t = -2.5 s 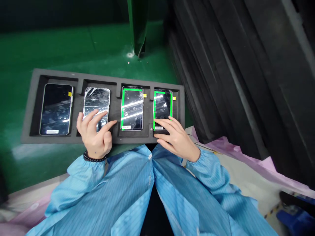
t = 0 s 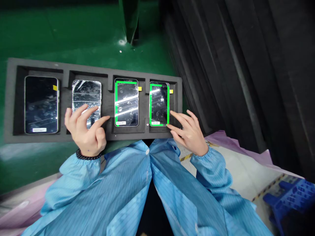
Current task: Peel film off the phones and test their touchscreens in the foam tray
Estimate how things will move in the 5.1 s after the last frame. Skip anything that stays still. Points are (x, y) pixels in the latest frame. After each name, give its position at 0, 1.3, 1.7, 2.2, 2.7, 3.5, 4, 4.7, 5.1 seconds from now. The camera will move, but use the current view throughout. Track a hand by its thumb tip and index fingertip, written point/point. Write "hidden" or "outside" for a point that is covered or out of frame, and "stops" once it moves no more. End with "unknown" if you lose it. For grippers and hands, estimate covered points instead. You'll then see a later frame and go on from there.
left hand: (101, 131)/(110, 116) (100, 131)/(110, 116) (101, 129)/(110, 116) (103, 129)/(110, 115) (103, 130)/(108, 116) (103, 130)/(110, 117) (89, 42)/(92, 38) (92, 48)/(100, 52) (94, 50)/(102, 54)
right hand: (172, 130)/(166, 126) (158, 127)/(153, 121) (153, 124)/(148, 105) (155, 135)/(151, 128) (156, 121)/(149, 107) (172, 92)/(170, 87) (124, 87)/(121, 84) (126, 81)/(125, 78) (138, 85)/(138, 85)

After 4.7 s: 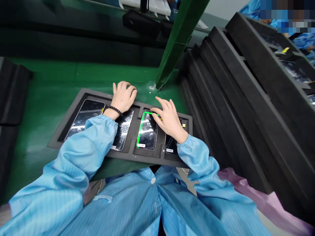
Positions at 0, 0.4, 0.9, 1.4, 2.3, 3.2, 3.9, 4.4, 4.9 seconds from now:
right hand: (153, 114)/(151, 111) (160, 118)/(158, 117) (159, 125)/(157, 123) (157, 147)/(154, 145) (139, 155)/(137, 148) (150, 156)/(146, 149) (140, 154)/(137, 148) (141, 153)/(137, 148) (143, 151)/(140, 145)

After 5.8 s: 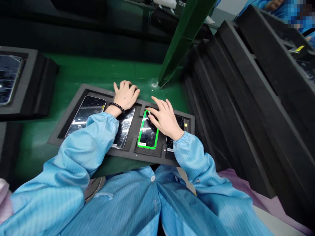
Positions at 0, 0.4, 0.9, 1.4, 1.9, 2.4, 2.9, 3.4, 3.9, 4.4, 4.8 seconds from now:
left hand: (137, 90)/(138, 91) (138, 90)/(138, 91) (139, 89)/(142, 85) (131, 93)/(132, 87) (133, 95)/(132, 89) (134, 96)/(133, 90) stops
right hand: (149, 115)/(146, 110) (149, 115)/(146, 109) (197, 134)/(192, 125) (184, 126)/(182, 120) (175, 146)/(171, 141) (177, 129)/(174, 123) (173, 129)/(172, 122) (183, 161)/(179, 153) (185, 127)/(184, 121) (180, 135)/(177, 130) (169, 159)/(165, 152)

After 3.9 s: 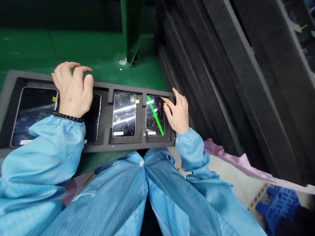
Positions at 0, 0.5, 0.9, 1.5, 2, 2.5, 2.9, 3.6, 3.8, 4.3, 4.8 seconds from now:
left hand: (90, 77)/(92, 70) (91, 77)/(94, 71) (90, 77)/(93, 71) (94, 77)/(98, 73) (97, 77)/(102, 73) (98, 77)/(104, 70) (97, 78)/(104, 67) (97, 76)/(104, 70) (97, 76)/(103, 69) (99, 76)/(104, 72) (99, 76)/(103, 73)
right hand: (164, 106)/(163, 99) (159, 115)/(157, 110) (150, 141)/(146, 135) (151, 108)/(146, 105) (148, 98)/(145, 95) (133, 105)/(132, 101) (117, 141)/(116, 134) (118, 96)/(116, 93) (117, 99)/(116, 94) (129, 127)/(127, 120) (135, 118)/(134, 111)

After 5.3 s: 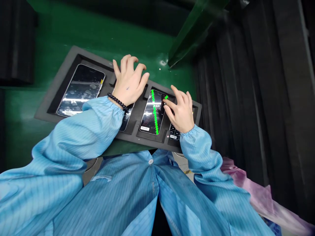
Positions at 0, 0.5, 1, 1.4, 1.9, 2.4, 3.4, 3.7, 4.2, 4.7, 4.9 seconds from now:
left hand: (151, 73)/(149, 70) (150, 75)/(151, 69) (158, 86)/(162, 80) (163, 107)/(166, 103) (161, 106)/(167, 98) (161, 110)/(166, 105) (162, 105)/(169, 96) (152, 124)/(165, 111) (139, 146)/(149, 128) (140, 148)/(148, 126) (141, 149)/(149, 127)
right hand: (164, 106)/(163, 102) (140, 137)/(141, 131) (199, 118)/(192, 109) (193, 117)/(188, 111) (196, 118)/(193, 110) (191, 128)/(188, 121) (191, 127)/(190, 119) (187, 141)/(186, 131) (174, 144)/(172, 136) (174, 144)/(174, 133) (174, 144)/(174, 133)

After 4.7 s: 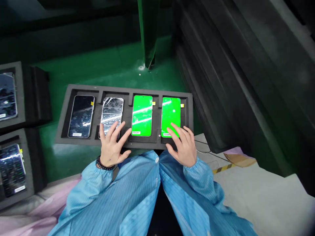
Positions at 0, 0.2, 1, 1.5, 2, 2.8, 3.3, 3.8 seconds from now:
smartphone with yellow film tab: (171, 117) (171, 117) (171, 117) (171, 117) (171, 117) (172, 118) (165, 126) (168, 128)
left hand: (131, 151)/(132, 130) (131, 152)/(133, 130) (130, 151)/(130, 130) (130, 151)/(131, 129) (130, 119)/(136, 106) (144, 103)/(150, 96) (146, 114)/(181, 138) (147, 122)/(177, 136)
right hand: (168, 142)/(164, 130) (168, 142)/(164, 130) (168, 142)/(170, 127) (169, 142)/(169, 127) (182, 119)/(179, 114) (182, 110)/(178, 118) (185, 125)/(175, 132) (174, 138)/(172, 142)

